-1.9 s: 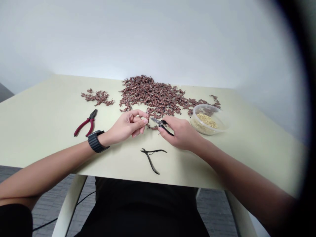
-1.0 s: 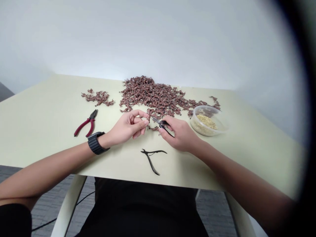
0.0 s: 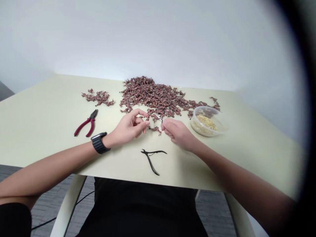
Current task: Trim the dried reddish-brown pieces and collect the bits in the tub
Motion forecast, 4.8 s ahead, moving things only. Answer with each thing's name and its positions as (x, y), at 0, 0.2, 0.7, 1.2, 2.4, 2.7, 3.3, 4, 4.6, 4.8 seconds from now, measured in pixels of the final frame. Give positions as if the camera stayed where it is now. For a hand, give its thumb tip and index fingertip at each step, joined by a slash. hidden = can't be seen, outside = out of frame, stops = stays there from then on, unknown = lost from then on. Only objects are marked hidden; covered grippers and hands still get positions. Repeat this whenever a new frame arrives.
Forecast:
black-handled cutters with silver jaws: (161, 120) (163, 124) (162, 126) (160, 127) (162, 125) (162, 126) (164, 121) (111, 150) (163, 119) (161, 120)
left hand: (150, 123)/(148, 118) (149, 121)/(150, 121) (150, 122)/(148, 120) (145, 126)/(149, 121) (151, 120)/(149, 123) (151, 122)/(148, 121) (144, 122)/(145, 116) (147, 129)/(146, 127) (143, 125)/(143, 122) (144, 120)/(142, 117)
right hand: (163, 122)/(165, 131) (160, 129)/(162, 130) (158, 129)/(164, 134) (160, 123)/(161, 136) (159, 130)/(163, 131) (158, 130)/(163, 132) (165, 117)/(163, 128) (109, 162)/(107, 144) (160, 127)/(160, 123) (158, 124)/(159, 124)

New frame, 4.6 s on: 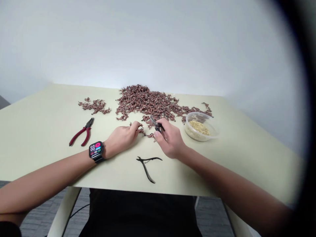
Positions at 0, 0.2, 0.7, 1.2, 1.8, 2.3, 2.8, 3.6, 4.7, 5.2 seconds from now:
black-handled cutters with silver jaws: (157, 126) (155, 126) (149, 132) (149, 132) (147, 135) (151, 129) (150, 129) (145, 129) (149, 126) (163, 133)
left hand: (139, 132)/(139, 129) (139, 127)/(137, 124) (140, 129)/(139, 128) (141, 129)/(139, 128) (138, 131)/(138, 128) (142, 128)/(140, 126) (142, 128)/(139, 126) (144, 130)/(138, 126) (144, 128)/(140, 127) (143, 127)/(140, 128)
right hand: (154, 134)/(154, 130) (153, 131)/(154, 130) (148, 137)/(152, 136) (149, 136)/(152, 136) (147, 131)/(147, 142) (149, 134)/(153, 135) (149, 134)/(154, 137) (147, 133)/(146, 140) (150, 129)/(150, 137) (160, 136)/(165, 130)

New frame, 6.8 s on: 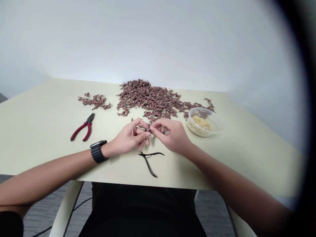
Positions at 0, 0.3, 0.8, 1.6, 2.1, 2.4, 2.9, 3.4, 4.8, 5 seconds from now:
left hand: (152, 133)/(147, 130) (151, 135)/(146, 131) (152, 134)/(147, 132) (151, 133)/(148, 133) (150, 134)/(147, 130) (151, 131)/(147, 130) (151, 135)/(148, 131) (150, 135)/(148, 130) (148, 139)/(148, 135) (150, 136)/(149, 133)
right hand: (153, 129)/(152, 132) (149, 129)/(152, 133) (152, 129)/(153, 132) (153, 131)/(152, 133) (150, 128)/(153, 133) (154, 128)/(151, 128) (152, 130)/(154, 133) (152, 130)/(154, 135) (153, 134)/(156, 138) (153, 133)/(157, 139)

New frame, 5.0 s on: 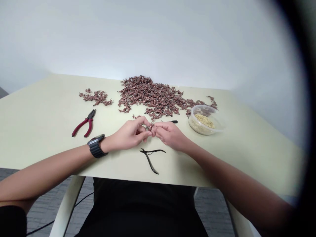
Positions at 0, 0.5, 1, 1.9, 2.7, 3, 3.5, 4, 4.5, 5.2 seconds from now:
left hand: (151, 134)/(150, 130) (153, 135)/(151, 130) (153, 131)/(150, 127) (152, 137)/(152, 129) (151, 131)/(158, 123) (150, 136)/(159, 122) (150, 134)/(157, 119) (149, 137)/(159, 121) (149, 136)/(158, 120) (146, 124)/(148, 127)
right hand: (155, 131)/(158, 137) (154, 132)/(160, 139) (156, 129)/(159, 134) (155, 130)/(158, 135) (156, 132)/(159, 137) (155, 133)/(161, 139) (155, 130)/(159, 136) (155, 132)/(159, 137) (154, 134)/(160, 139) (154, 125)/(153, 129)

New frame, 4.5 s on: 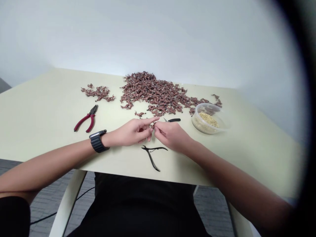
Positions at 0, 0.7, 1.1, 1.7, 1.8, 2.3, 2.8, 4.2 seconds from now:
dried reddish-brown piece: (153, 126) (152, 122) (152, 123) (151, 125) (151, 125) (152, 123) (152, 125) (154, 120)
left hand: (152, 133)/(161, 118) (149, 121)/(150, 124) (150, 123)/(150, 127) (153, 126)/(146, 130) (152, 124)/(147, 129) (152, 124)/(148, 128) (151, 127)/(149, 129) (151, 122)/(151, 121)
right hand: (157, 132)/(162, 137) (157, 123)/(156, 127) (155, 127)/(158, 132) (154, 129)/(156, 134) (154, 129)/(155, 133) (156, 128)/(162, 135) (157, 130)/(158, 135) (151, 124)/(157, 124)

